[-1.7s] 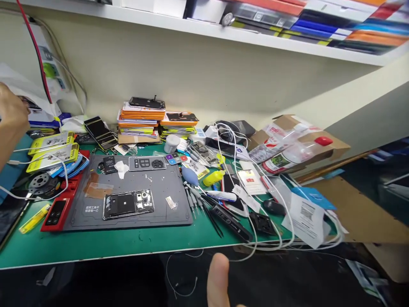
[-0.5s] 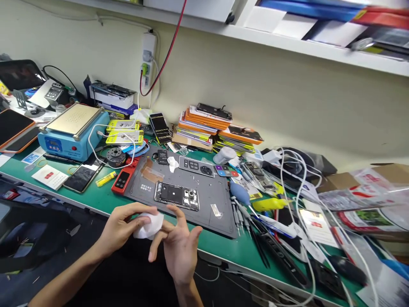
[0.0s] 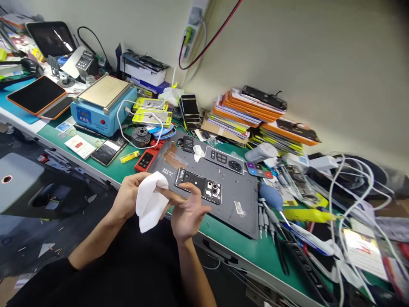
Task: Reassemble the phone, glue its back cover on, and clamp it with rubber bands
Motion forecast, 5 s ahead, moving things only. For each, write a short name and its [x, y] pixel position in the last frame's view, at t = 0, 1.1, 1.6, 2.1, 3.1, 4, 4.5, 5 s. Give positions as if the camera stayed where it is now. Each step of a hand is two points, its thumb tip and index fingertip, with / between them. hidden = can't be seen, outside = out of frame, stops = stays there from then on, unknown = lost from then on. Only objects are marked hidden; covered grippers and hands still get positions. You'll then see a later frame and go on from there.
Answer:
silver phone back cover: [225, 160] [225, 160] [225, 160] [225, 160] [240, 165] [211, 180] [202, 184] [201, 181]
right hand: [209, 204]/[180, 189] [115, 232]/[111, 228] [164, 250]/[155, 252] [239, 167]/[238, 150] [284, 165]/[253, 178] [228, 200]/[238, 172] [218, 201]/[228, 172] [216, 202]/[228, 174]

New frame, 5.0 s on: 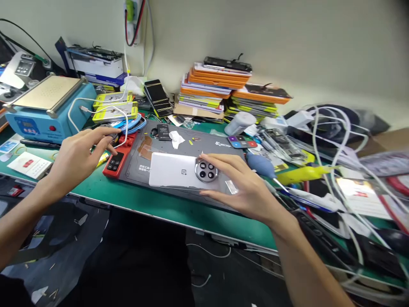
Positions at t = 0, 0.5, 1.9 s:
opened phone body: [182, 174] [182, 174] [191, 172]
silver phone back cover: [183, 171] [189, 166] [264, 150]
left hand: [113, 140]/[120, 130] [184, 164]/[179, 140] [189, 184]/[184, 175]
right hand: [200, 192]/[203, 155] [207, 187]/[209, 154] [274, 185]/[299, 155]

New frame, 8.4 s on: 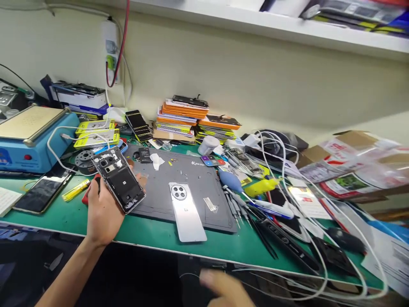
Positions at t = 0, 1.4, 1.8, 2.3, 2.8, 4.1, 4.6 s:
opened phone body: [119, 179] [125, 187] [123, 192] [120, 190] [120, 190] [127, 192] [133, 198]
silver phone back cover: [187, 211] [143, 187] [139, 188] [137, 189] [136, 190] [132, 189] [136, 196]
left hand: [95, 174]/[113, 159] [131, 199]/[130, 174] [140, 205]/[134, 177] [138, 203]/[134, 179] [134, 202]/[133, 178] [129, 196]/[128, 174] [132, 198]/[133, 173]
right hand: [196, 260]/[206, 232] [139, 214]/[157, 186] [137, 215]/[155, 187] [134, 217]/[153, 187] [133, 217]/[151, 188] [151, 210]/[151, 187] [166, 203]/[162, 188]

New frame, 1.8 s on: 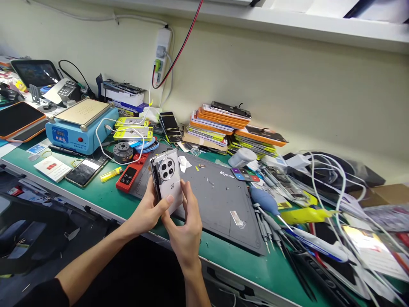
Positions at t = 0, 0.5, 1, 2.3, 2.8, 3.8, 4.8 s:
opened phone body: [157, 181] [153, 179] [153, 179] [159, 182] [165, 188] [179, 243] [179, 250]
silver phone back cover: [169, 181] [167, 182] [166, 183] [162, 181] [167, 187] [181, 248] [182, 255]
left hand: [173, 195]/[167, 170] [170, 193]/[166, 172] [166, 191]/[165, 171] [162, 186]/[161, 166] [166, 187]/[166, 167] [174, 260]/[189, 227] [175, 268]/[193, 240]
right hand: [165, 205]/[187, 183] [162, 206]/[185, 183] [160, 206]/[183, 183] [179, 204]/[181, 183] [197, 200]/[192, 186] [191, 224]/[189, 217] [190, 230]/[191, 231]

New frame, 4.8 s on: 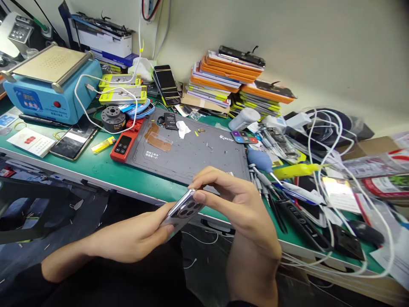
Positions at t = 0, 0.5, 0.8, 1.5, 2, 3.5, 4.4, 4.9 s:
opened phone body: [179, 211] [177, 212] [175, 213] [169, 213] [173, 216] [176, 221] [170, 218] [157, 174]
silver phone back cover: [181, 214] [179, 216] [177, 216] [166, 217] [171, 220] [174, 224] [168, 221] [154, 176]
left hand: [176, 226]/[192, 201] [174, 228]/[191, 205] [173, 228]/[191, 202] [162, 223]/[176, 196] [164, 226]/[179, 204] [166, 226]/[176, 210] [168, 221]/[174, 204] [154, 174]/[157, 159]
right hand: [192, 192]/[192, 193] [186, 193]/[189, 198] [183, 191]/[188, 198] [193, 191]/[183, 185] [192, 205]/[184, 187] [194, 202]/[186, 200] [190, 190]/[186, 200] [200, 209]/[177, 209]

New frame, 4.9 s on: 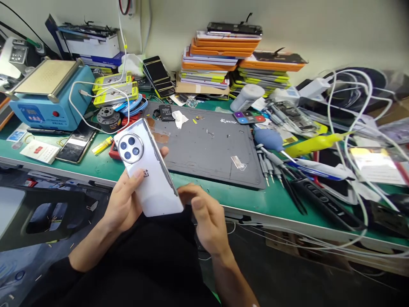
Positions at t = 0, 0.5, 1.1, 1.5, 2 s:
opened phone body: [150, 166] [154, 172] [160, 182] [156, 178] [159, 187]
silver phone back cover: [147, 169] [151, 177] [157, 188] [153, 182] [157, 190]
left hand: [145, 167]/[150, 152] [151, 182]/[144, 167] [158, 189]/[150, 182] [159, 186]/[150, 182] [166, 198]/[158, 190]
right hand: [193, 195]/[174, 198] [183, 198]/[177, 199] [190, 207]/[184, 201] [185, 198]/[184, 183] [182, 192]/[181, 198]

